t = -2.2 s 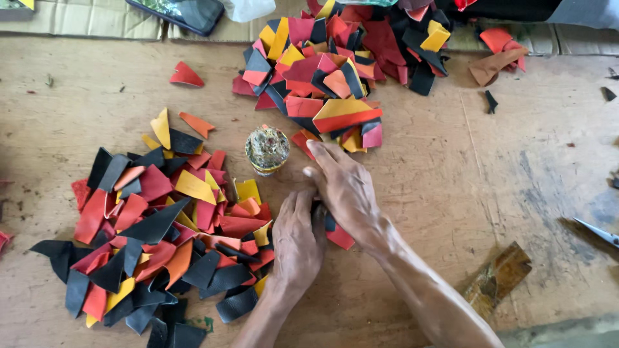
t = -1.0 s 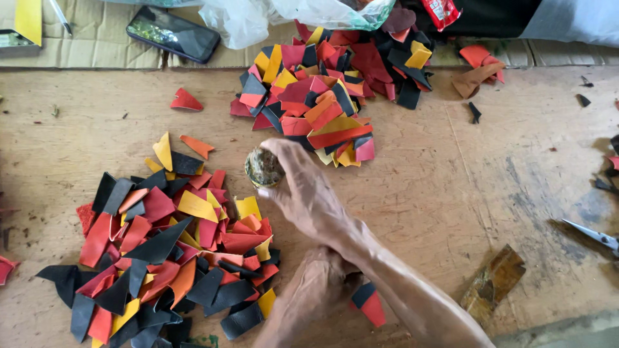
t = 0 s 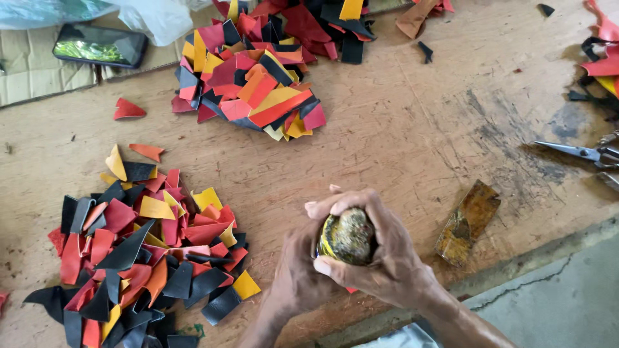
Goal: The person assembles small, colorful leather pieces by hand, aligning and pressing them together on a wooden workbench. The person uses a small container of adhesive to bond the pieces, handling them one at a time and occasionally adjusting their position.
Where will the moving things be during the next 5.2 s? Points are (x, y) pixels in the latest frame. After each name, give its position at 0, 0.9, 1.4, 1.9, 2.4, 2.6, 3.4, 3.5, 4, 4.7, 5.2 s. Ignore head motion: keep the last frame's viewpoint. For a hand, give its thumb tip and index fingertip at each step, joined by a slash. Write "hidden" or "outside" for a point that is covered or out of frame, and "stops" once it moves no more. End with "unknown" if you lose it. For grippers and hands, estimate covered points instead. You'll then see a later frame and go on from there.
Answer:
small glass glue jar: (331, 244) (383, 246) (370, 245) (370, 245) (370, 245) (370, 245) (377, 223) (379, 232) stops
glue-crusted jar lid: (348, 236) (431, 205) (414, 205) stops
red triangular leather piece: hidden hidden hidden hidden hidden hidden (252, 232) (250, 235) (297, 225) (343, 216) (368, 222)
small bunch of colorful leather scraps: (215, 242) (215, 242) (215, 242) (215, 242) (202, 247) (240, 245) (246, 258) stops
left hand: (355, 277)/(345, 227) (379, 271)/(380, 222) (337, 251)/(337, 206) (267, 283)/(275, 253) (238, 285)/(169, 249) (273, 288)/(218, 238) (250, 246)/(238, 235) (247, 246)/(244, 232) (285, 229)/(277, 219) (332, 226)/(331, 207) (354, 228)/(358, 208)
right hand: (318, 264)/(335, 214) (407, 224)/(443, 154) (419, 224)/(458, 146) (285, 273)/(283, 226) (193, 250)/(175, 209) (237, 252)/(214, 215) (365, 250)/(382, 181) (369, 263)/(378, 187) (387, 269)/(379, 226) (410, 275)/(407, 248) (395, 278)/(401, 203)

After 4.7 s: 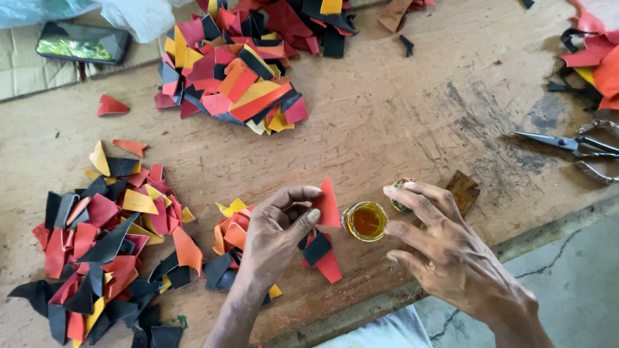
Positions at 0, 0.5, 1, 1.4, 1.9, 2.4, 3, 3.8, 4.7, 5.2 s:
glue-crusted jar lid: (402, 194) (402, 194) (402, 194) (402, 194) (402, 194) (402, 194) (402, 194) (402, 194) (402, 194) (419, 192)
red triangular leather piece: (328, 205) (349, 208) (344, 205) (345, 204) (327, 196) (323, 198) (330, 204) (328, 190) (388, 158) (384, 161)
left hand: (316, 214)/(316, 196) (334, 214)/(340, 195) (328, 212)/(335, 191) (329, 210)/(337, 189) (320, 198)/(317, 183) (312, 195)/(312, 181) (320, 204)/(328, 185) (316, 196)/(320, 178) (379, 165)/(385, 159) (365, 171)/(386, 158)
right hand: (390, 260)/(387, 233) (372, 261)/(375, 187) (362, 260)/(358, 200) (360, 252)/(359, 192) (373, 267)/(372, 210) (350, 262)/(351, 201) (358, 230)/(347, 202) (360, 242)/(333, 235) (409, 217)/(443, 162) (400, 211)/(435, 159)

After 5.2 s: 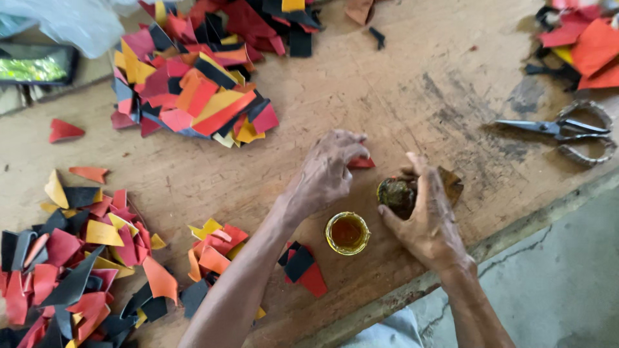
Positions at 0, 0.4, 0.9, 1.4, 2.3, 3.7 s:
small glass glue jar: (347, 233) (347, 233) (355, 228) (378, 217) (391, 210) (381, 204)
glue-crusted jar lid: (397, 194) (384, 180) stops
small bunch of colorful leather scraps: (215, 256) (215, 256) (229, 257) (228, 256) (278, 221) (288, 223)
left hand: (343, 171)/(363, 156) (310, 182)/(324, 152) (270, 279)/(228, 234) (279, 274)/(291, 248) (317, 245)/(282, 192) (284, 206)/(279, 191)
right hand: (382, 211)/(413, 154) (386, 236)/(417, 160) (337, 244)/(369, 176) (359, 232)/(397, 172) (374, 227)/(418, 168) (377, 244)/(383, 206)

